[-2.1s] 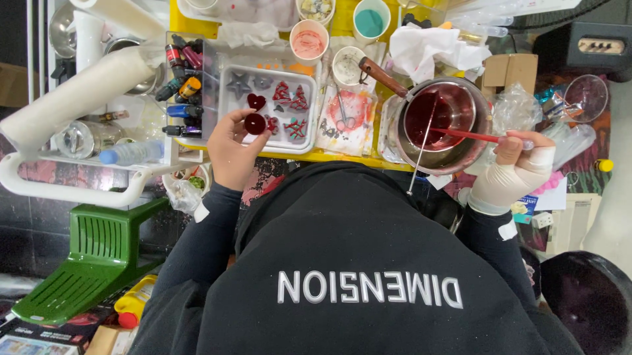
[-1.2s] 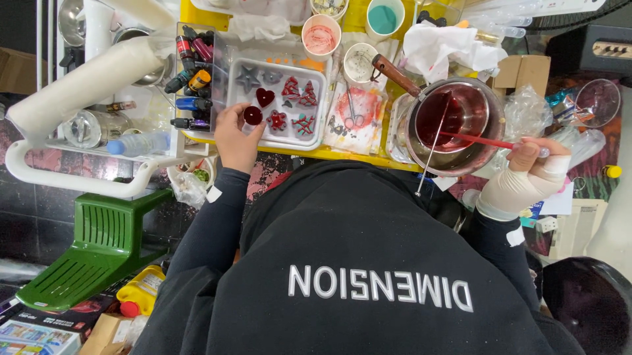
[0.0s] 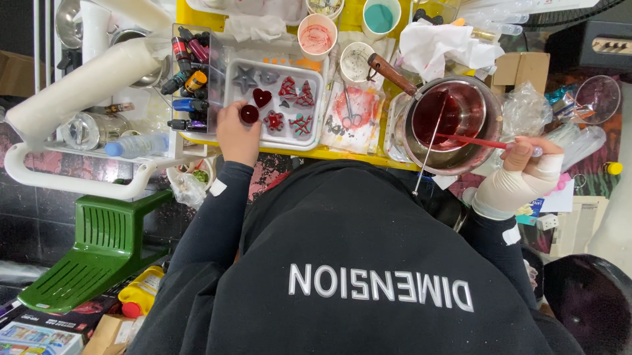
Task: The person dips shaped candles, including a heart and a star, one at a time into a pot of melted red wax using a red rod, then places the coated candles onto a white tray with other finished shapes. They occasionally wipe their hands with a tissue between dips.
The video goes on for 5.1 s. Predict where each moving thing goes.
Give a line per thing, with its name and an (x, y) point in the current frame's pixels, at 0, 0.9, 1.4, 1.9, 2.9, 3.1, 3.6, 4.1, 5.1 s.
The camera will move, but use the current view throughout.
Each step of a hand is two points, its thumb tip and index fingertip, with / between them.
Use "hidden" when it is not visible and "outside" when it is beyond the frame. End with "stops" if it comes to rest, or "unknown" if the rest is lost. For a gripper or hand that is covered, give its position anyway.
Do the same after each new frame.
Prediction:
red-stained plastic pipette: (488, 143) (487, 144) (493, 146) (496, 151) (504, 157) (503, 157) (495, 155) (496, 159) (499, 167)
crumpled white tissue with red stains: (441, 47) (441, 47) (441, 47) (441, 47) (441, 47) (441, 47) (441, 47) (441, 47) (461, 56)
left hand: (257, 122)/(245, 103) (255, 126)/(242, 99) (249, 111)/(250, 97) (333, 114)/(364, 108) (420, 150)/(423, 112) (419, 132)/(435, 106) (325, 86)/(375, 108) (374, 76)/(389, 30) (452, 67)/(461, 58)
right hand: (525, 144)/(526, 142) (524, 145)/(523, 145) (530, 147)/(530, 147) (528, 157)/(529, 155) (535, 168)/(534, 161) (533, 166)/(533, 162) (528, 162)/(528, 158) (527, 167)/(526, 162) (528, 175)/(527, 173)

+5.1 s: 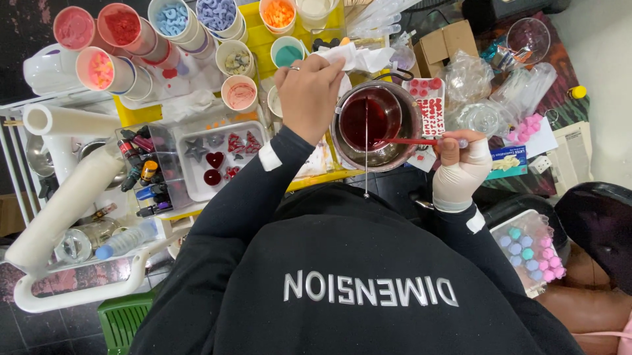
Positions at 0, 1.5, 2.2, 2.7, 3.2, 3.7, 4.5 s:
red-stained plastic pipette: (423, 142) (421, 134) (404, 132) (399, 132) (399, 131) (402, 134) (386, 126)
crumpled white tissue with red stains: (354, 59) (347, 64) (325, 78) (330, 62) (343, 62) (320, 66) (320, 66)
left hand: (341, 75)/(343, 64) (332, 90)/(336, 75) (311, 152)/(273, 103) (305, 77)/(308, 63) (321, 74)/(317, 84) (225, 82)/(219, 67) (175, 155)/(171, 150)
right hand: (447, 140)/(449, 137) (442, 141)/(447, 128) (415, 127)/(426, 133) (415, 128)/(426, 134) (413, 132)/(425, 134) (416, 127)/(424, 135) (400, 118)/(412, 124)

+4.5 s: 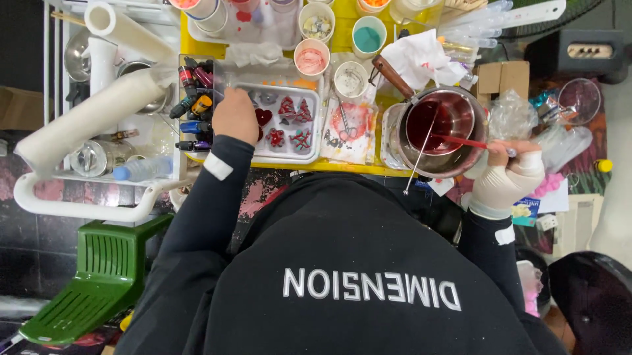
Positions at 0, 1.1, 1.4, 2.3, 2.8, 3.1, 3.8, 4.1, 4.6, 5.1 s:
red-stained plastic pipette: (472, 143) (472, 148) (462, 151) (467, 151) (468, 152) (469, 151) (483, 154) (494, 156) (540, 153) (514, 167)
large gray star candle: hidden hidden (317, 112) (377, 144) (382, 145) (381, 149) (391, 150) (396, 150) (413, 143) (413, 148)
left hand: (244, 105)/(243, 99) (242, 100)/(234, 91) (312, 129)/(300, 102) (369, 160)/(371, 129) (376, 164)/(373, 131) (367, 157)/(375, 140) (381, 165)/(388, 137) (388, 166)/(393, 136) (408, 158)/(418, 120) (406, 165)/(423, 125)
right hand: (493, 140)/(500, 149) (489, 146)/(497, 155) (477, 147)/(485, 155) (482, 145)/(488, 154) (481, 145)/(490, 151) (482, 147)/(491, 147) (511, 160)/(515, 157) (525, 163)/(526, 158) (612, 181)/(590, 171) (582, 199)/(563, 179)

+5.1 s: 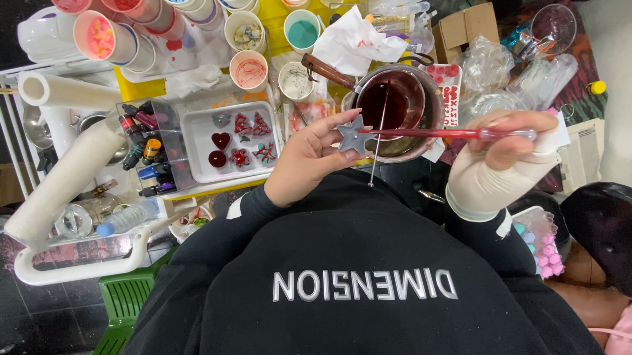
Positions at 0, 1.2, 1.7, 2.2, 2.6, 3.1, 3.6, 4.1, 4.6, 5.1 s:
red-stained plastic pipette: (449, 133) (435, 131) (433, 134) (438, 128) (437, 126) (436, 132) (431, 129) (434, 129) (432, 136) (436, 137)
right hand: (518, 153)/(503, 132) (487, 157)/(487, 129) (486, 158)/(486, 132) (488, 152)/(493, 127) (487, 150)/(495, 125) (487, 152)/(492, 129) (481, 152)/(484, 127) (483, 153)/(488, 127) (481, 150)/(488, 129) (487, 154)/(493, 131)

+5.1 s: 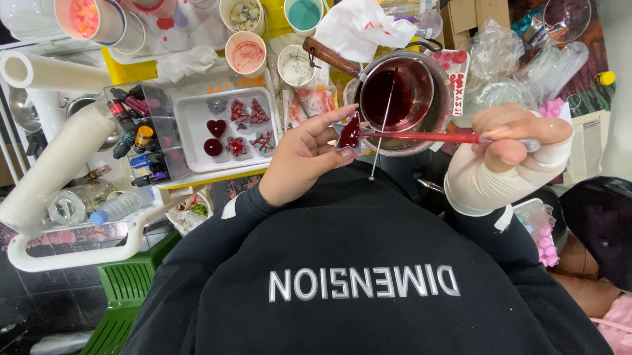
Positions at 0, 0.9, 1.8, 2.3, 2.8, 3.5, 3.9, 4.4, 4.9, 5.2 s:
red-stained plastic pipette: (449, 137) (448, 144) (448, 141) (428, 145) (422, 148) (449, 134) (435, 133) (439, 136) (497, 122) (437, 108)
right hand: (504, 159)/(510, 132) (497, 163)/(502, 137) (503, 155)/(504, 134) (477, 164)/(483, 139) (470, 164)/(475, 139) (504, 154)/(510, 128) (488, 157)/(492, 130) (488, 156)/(492, 133) (564, 138)/(573, 123) (468, 101)/(472, 104)

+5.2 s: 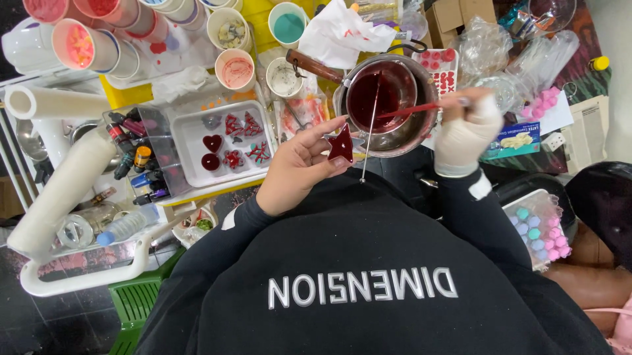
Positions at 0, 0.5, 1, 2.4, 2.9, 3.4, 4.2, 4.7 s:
red-stained plastic pipette: (423, 107) (417, 108) (427, 102) (417, 138) (412, 139) (411, 138) (415, 140) (417, 139)
right hand: (451, 99)/(456, 102) (421, 100)/(431, 99) (438, 94)/(447, 88) (481, 158)/(478, 134) (471, 159)/(471, 137) (470, 159)/(469, 134) (476, 158)/(474, 135) (481, 163)/(479, 137)

